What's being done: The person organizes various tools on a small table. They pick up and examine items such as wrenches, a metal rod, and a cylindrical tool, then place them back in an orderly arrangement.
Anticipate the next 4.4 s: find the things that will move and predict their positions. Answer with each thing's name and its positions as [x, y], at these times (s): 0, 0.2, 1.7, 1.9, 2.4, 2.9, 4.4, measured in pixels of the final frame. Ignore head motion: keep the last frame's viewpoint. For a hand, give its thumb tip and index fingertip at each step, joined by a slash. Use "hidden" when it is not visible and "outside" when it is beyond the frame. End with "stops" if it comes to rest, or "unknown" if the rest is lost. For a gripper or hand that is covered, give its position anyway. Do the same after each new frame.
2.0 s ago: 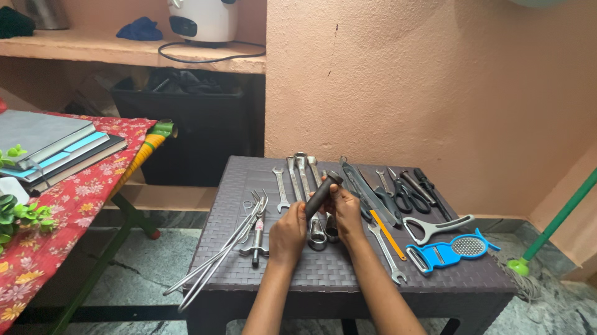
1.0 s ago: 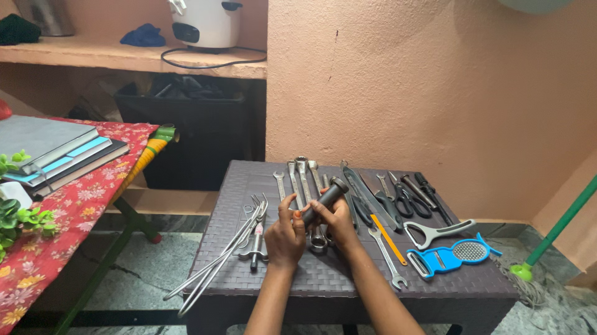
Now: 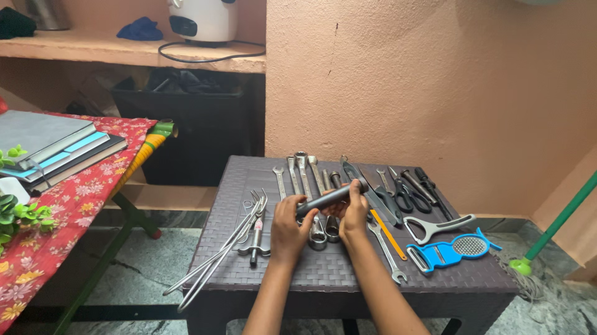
thick dark metal rod with flanged head: [328, 198] [331, 197] [343, 206] [337, 200] [319, 199] [334, 207] [326, 201]
left hand: [317, 211]/[304, 197] [312, 209]/[297, 194] [315, 219]/[314, 192] [304, 209]/[296, 183] [308, 208]/[295, 189] [325, 221]/[306, 215] [324, 215]/[304, 213]
right hand: [359, 182]/[343, 187] [366, 183]/[344, 189] [371, 183]/[355, 191] [365, 182]/[347, 187] [328, 196]/[324, 187] [355, 182]/[341, 198] [353, 182]/[350, 174]

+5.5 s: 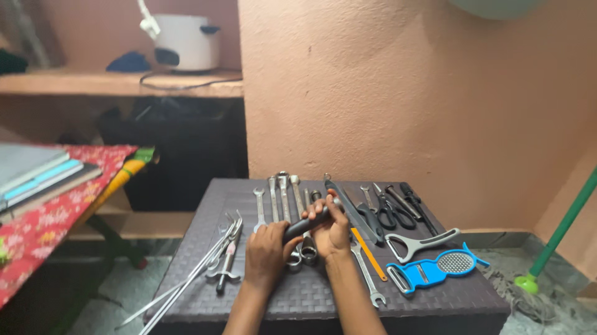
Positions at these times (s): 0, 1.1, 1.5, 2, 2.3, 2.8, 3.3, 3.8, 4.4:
thick dark metal rod with flanged head: [310, 221] [302, 217] [304, 218] [314, 217] [315, 214] [302, 214] [303, 218] [291, 219] [314, 216]
left hand: [302, 241]/[287, 226] [283, 229]/[293, 201] [280, 231]/[280, 211] [280, 229]/[286, 214] [287, 230]/[289, 212] [275, 221]/[273, 207] [271, 228]/[275, 206] [258, 239]/[258, 212] [275, 230]/[276, 212]
right hand: [330, 198]/[328, 191] [315, 202]/[319, 192] [328, 198]/[331, 193] [349, 200]/[341, 199] [335, 210]/[343, 196] [334, 205]/[336, 209] [334, 213]/[335, 198] [314, 221]/[319, 198] [353, 203]/[348, 202]

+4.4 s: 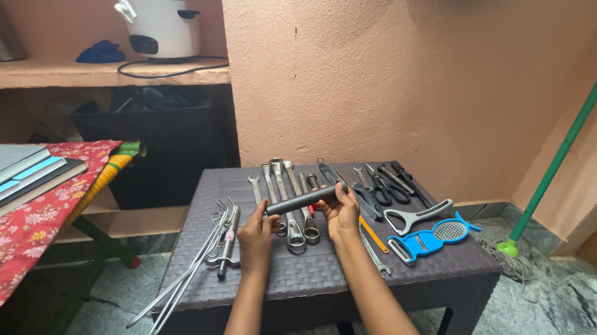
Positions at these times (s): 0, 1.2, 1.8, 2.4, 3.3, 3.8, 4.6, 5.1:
thick dark metal rod with flanged head: [304, 200] [295, 214] [300, 212] [296, 199] [291, 196] [317, 190] [339, 190] [318, 206]
left hand: [268, 218]/[266, 201] [271, 213]/[263, 218] [298, 232]/[289, 218] [293, 223]/[280, 207] [264, 217]/[269, 203] [269, 210]/[274, 203] [269, 212]/[274, 207] [288, 219]/[289, 213]
right hand: [341, 184]/[336, 183] [322, 187]/[314, 187] [322, 187]/[317, 178] [296, 208]/[295, 183] [291, 208]/[286, 193] [329, 186]/[317, 182] [353, 181]/[334, 177] [317, 199]/[314, 203]

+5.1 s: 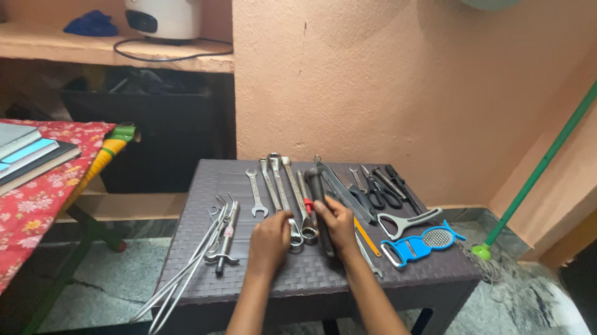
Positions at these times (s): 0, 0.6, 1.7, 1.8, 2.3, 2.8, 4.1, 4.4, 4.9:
thick dark metal rod with flanged head: [320, 212] [336, 244] [321, 250] [321, 248] [319, 242] [314, 238] stops
left hand: [289, 221]/[290, 215] [289, 224]/[292, 219] [288, 225]/[290, 220] [288, 224]/[291, 220] [287, 223]/[292, 218] [288, 222]/[291, 217] [277, 219]/[268, 214] stops
right hand: [317, 203]/[313, 206] [326, 235]/[332, 229] [314, 239]/[330, 240] [315, 237]/[329, 239] [315, 227]/[330, 231] [317, 191]/[313, 187] [309, 184]/[311, 178] [307, 182]/[309, 174] [304, 183]/[304, 179]

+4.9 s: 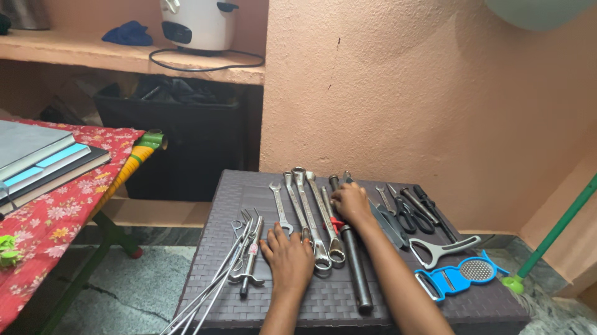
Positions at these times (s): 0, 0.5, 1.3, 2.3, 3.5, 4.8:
steel gas lighter with pink label: [252, 257] [252, 257] [252, 257] [252, 257] [252, 251] [306, 229]
left hand: [307, 240]/[296, 235] [308, 241]/[297, 235] [304, 238]/[286, 232] [298, 240]/[290, 229] [287, 256]/[282, 237] [314, 233]/[309, 217]
right hand: [333, 201]/[332, 197] [331, 209]/[330, 203] [313, 213]/[316, 202] [310, 216]/[308, 206] [246, 294]/[249, 265] [347, 214]/[343, 208]

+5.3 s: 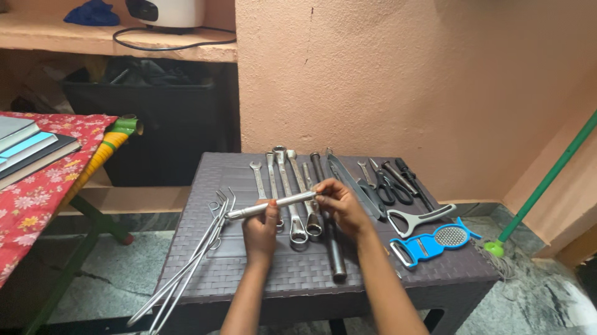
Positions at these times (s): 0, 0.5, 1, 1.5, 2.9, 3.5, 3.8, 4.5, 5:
steel gas lighter with pink label: [274, 204] [272, 205] [268, 197] [272, 199] [292, 211] [290, 216] [288, 210] [275, 205] [279, 203]
left hand: [273, 202]/[280, 212] [274, 202]/[278, 210] [264, 198]/[272, 201] [272, 200]/[274, 195] [300, 217]/[297, 201] [302, 217]/[298, 203] [295, 214]/[293, 203] [279, 204]/[279, 198] [281, 205]/[281, 197]
right hand: [317, 198]/[319, 191] [314, 191]/[314, 197] [310, 199]/[308, 190] [315, 191]/[312, 195] [316, 191]/[313, 191] [318, 188]/[326, 202] [337, 181]/[329, 201] [312, 192]/[308, 187] [320, 192]/[311, 183]

